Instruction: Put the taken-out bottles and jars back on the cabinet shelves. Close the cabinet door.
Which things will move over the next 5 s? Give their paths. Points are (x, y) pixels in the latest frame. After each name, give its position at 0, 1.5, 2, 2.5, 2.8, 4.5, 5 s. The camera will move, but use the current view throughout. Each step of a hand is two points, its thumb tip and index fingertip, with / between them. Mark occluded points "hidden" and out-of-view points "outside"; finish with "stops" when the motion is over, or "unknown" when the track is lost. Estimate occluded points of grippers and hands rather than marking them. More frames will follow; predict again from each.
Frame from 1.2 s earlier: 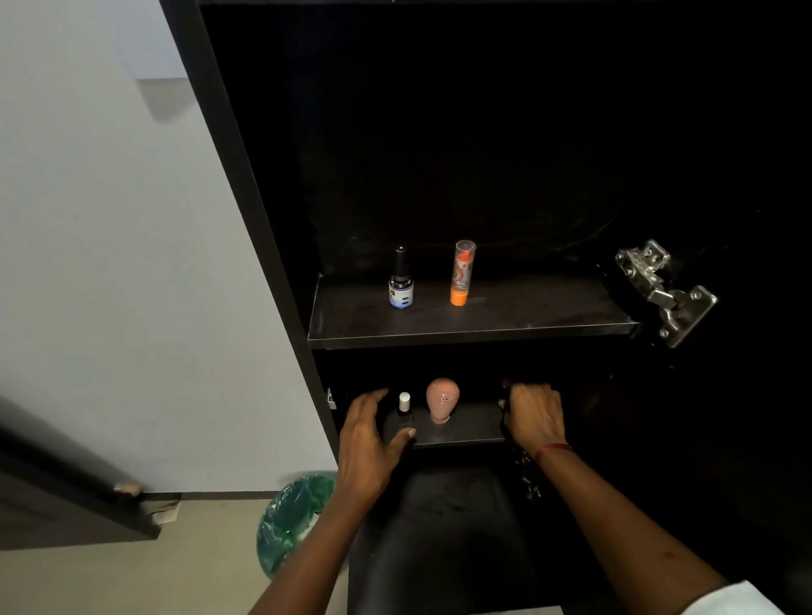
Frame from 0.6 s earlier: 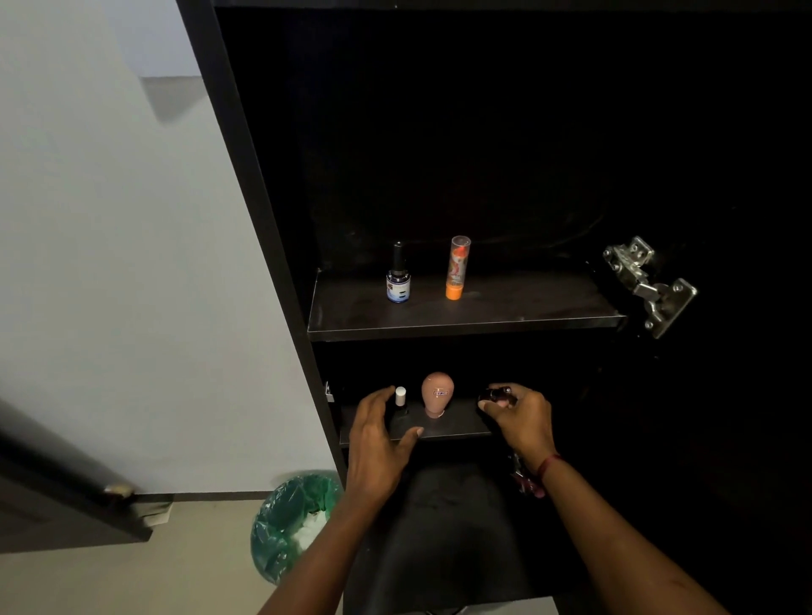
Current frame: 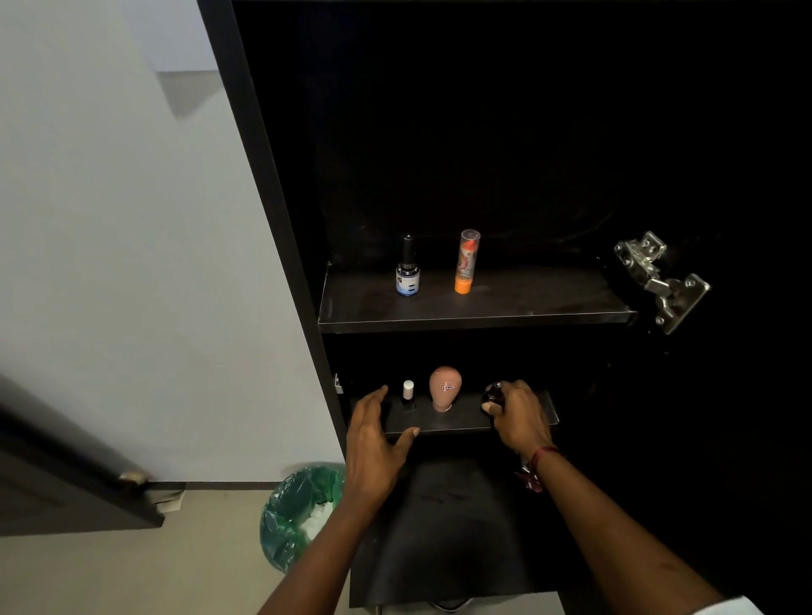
left hand: (415, 432)/(383, 388) (405, 430)/(364, 388) (400, 457)/(352, 411) (507, 587)/(451, 507) outside/(623, 614) unknown
right hand: (490, 403)/(494, 395) (499, 411)/(516, 380) (495, 459)/(513, 422) (542, 559)/(575, 497) outside unknown

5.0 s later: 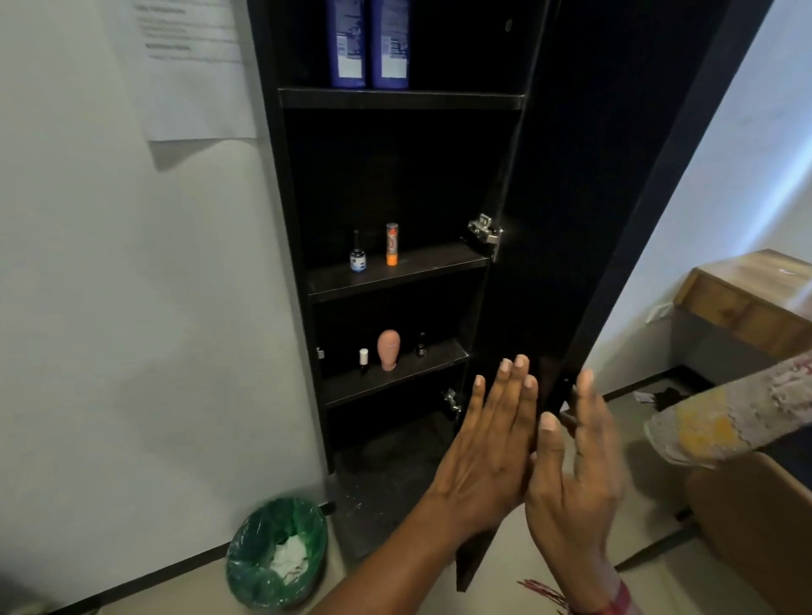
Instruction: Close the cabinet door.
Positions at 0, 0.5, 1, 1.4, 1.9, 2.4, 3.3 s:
black mirrored cabinet door: hidden (474, 239) (426, 225) (423, 225) (417, 224) (410, 224) (376, 235)

